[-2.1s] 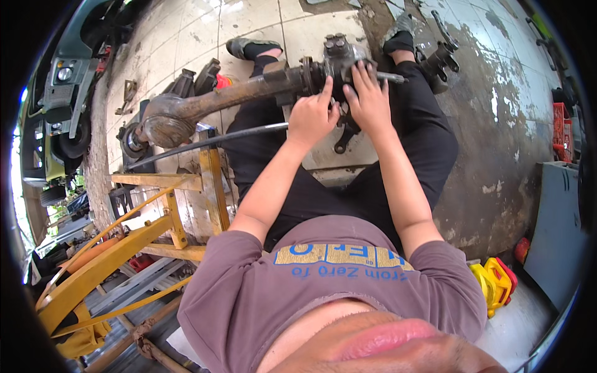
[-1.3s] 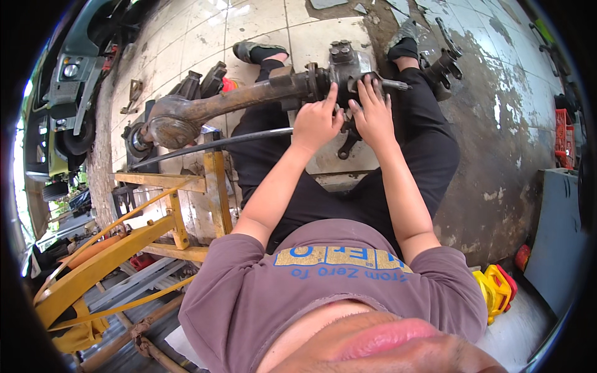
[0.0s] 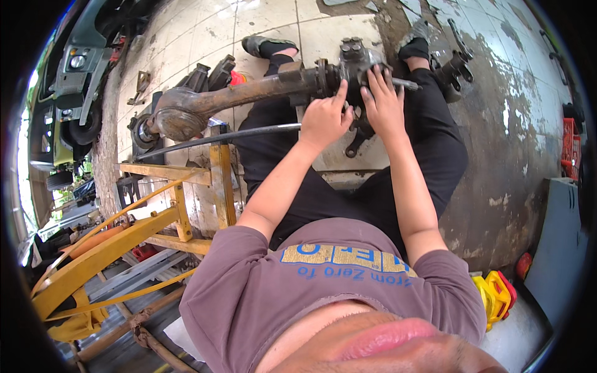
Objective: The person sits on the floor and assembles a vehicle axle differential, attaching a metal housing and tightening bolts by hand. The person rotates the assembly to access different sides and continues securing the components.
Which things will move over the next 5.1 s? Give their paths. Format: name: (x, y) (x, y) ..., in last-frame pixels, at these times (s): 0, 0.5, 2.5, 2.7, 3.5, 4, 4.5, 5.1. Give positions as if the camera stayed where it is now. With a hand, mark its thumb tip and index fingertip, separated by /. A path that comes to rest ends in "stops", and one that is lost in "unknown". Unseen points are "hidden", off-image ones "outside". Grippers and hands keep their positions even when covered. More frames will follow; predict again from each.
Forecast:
dark piece of sandpaper: (372, 76) (371, 81) (372, 81) (375, 78) (401, 93) (402, 101) (413, 96) (378, 57)
left hand: (349, 109)/(345, 82) (345, 110)/(341, 82) (348, 111)/(344, 84) (350, 109)/(346, 83) (362, 105)/(354, 79) (363, 101)/(356, 75) (367, 99)/(363, 75) (359, 102)/(354, 80)
right hand: (363, 91)/(370, 72) (360, 99)/(367, 80) (367, 95)/(369, 76) (377, 91)/(373, 77) (403, 99)/(400, 91) (405, 110)/(403, 101) (409, 101)/(411, 90) (384, 65)/(383, 49)

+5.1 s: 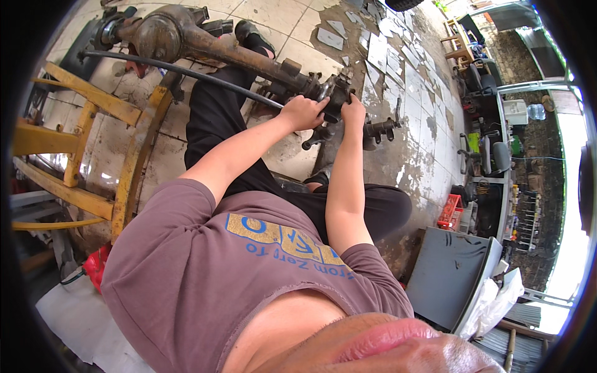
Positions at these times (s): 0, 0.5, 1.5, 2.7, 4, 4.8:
left hand: (321, 116)/(326, 100) (314, 114)/(322, 99) (323, 106)/(319, 98) stops
right hand: (348, 102)/(352, 93) (339, 94)/(345, 90) (334, 95)/(348, 92) (338, 100)/(348, 101) (334, 102)/(351, 94) (332, 115)/(351, 92)

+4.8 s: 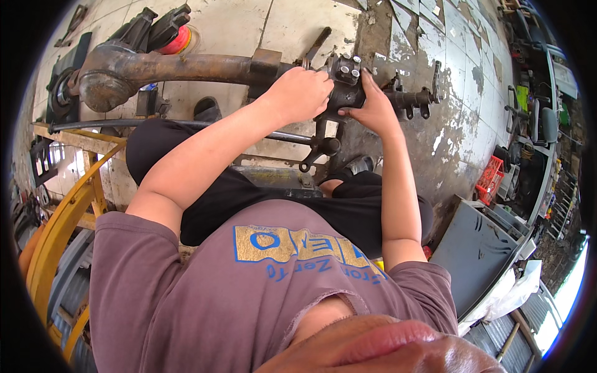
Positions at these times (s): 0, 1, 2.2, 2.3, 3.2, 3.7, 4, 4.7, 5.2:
dark piece of sandpaper: (358, 92) (358, 90) (358, 87) (357, 85) (356, 80) (360, 78) (359, 76) (351, 83) (351, 84)
right hand: (339, 108)/(364, 68) (338, 97)/(364, 77) (344, 87)/(360, 74) (343, 85)/(361, 72) (341, 80)/(357, 73) (345, 80)/(354, 77) (343, 78)/(354, 75) (332, 96)/(355, 73) (335, 101)/(355, 75)

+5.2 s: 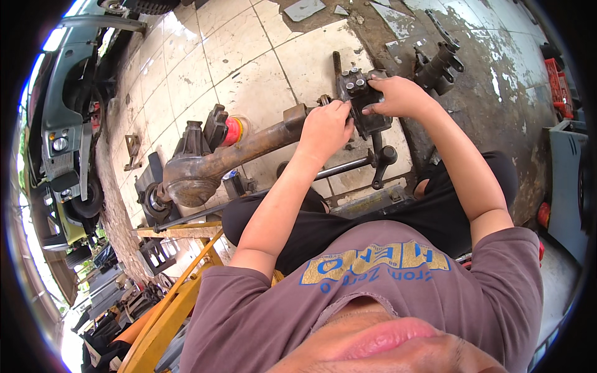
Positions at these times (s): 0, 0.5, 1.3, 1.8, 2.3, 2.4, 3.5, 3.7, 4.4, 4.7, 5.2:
dark piece of sandpaper: (373, 90) (381, 84) (385, 85) (381, 78) (383, 77) (381, 75) (385, 76) (384, 76) (388, 65) (397, 81) (376, 97)
left hand: (351, 121)/(349, 105) (352, 121)/(351, 107) (355, 121)/(353, 107) (356, 119)/(352, 113) (355, 120)/(353, 107) (355, 120)/(353, 107) (356, 120)/(354, 106) (355, 121)/(353, 105) (357, 122)/(355, 105) (357, 123)/(354, 105) (357, 117)/(351, 91)
right hand: (370, 112)/(373, 79) (394, 91)/(375, 78) (388, 91)/(381, 82) (384, 85)/(382, 77) (386, 83)/(384, 76) (385, 81)/(383, 75) (385, 80)/(384, 74) (383, 80)/(383, 72) (394, 76)/(393, 70) (403, 84)/(402, 81) (383, 101)/(376, 92)

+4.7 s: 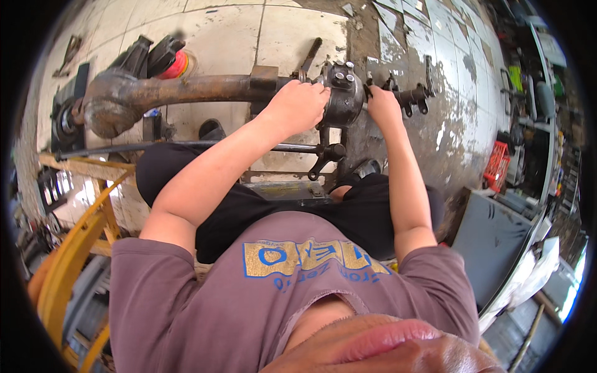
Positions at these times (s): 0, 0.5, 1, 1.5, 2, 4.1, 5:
dark piece of sandpaper: (368, 91) (350, 96) (329, 99) (333, 92) (332, 90) (336, 89) (354, 96)
left hand: (319, 110)/(324, 93) (327, 105)/(334, 80) (330, 110)/(327, 101) (314, 106)/(320, 95) (314, 101)/(318, 88) (317, 113)/(324, 88) (317, 112)/(324, 87)
right hand: (373, 96)/(372, 93) (356, 103)/(352, 92) (328, 112)/(332, 103) (347, 93)/(341, 76) (341, 90)/(336, 77) (354, 91)/(340, 72) (370, 104)/(357, 91)

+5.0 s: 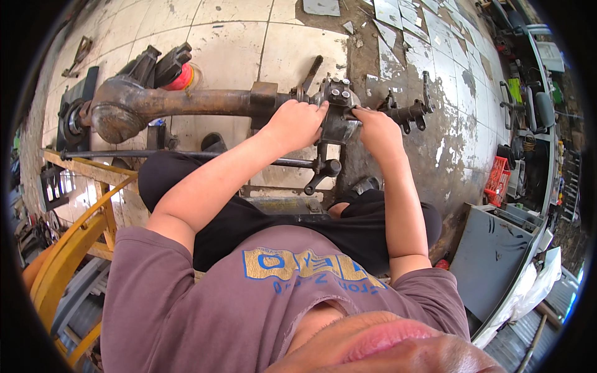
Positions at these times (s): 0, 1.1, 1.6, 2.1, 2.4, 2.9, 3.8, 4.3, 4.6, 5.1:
dark piece of sandpaper: (352, 114) (357, 102) (354, 104) (353, 105) (357, 103) stops
right hand: (367, 122)/(355, 109) (363, 117)/(358, 99) stops

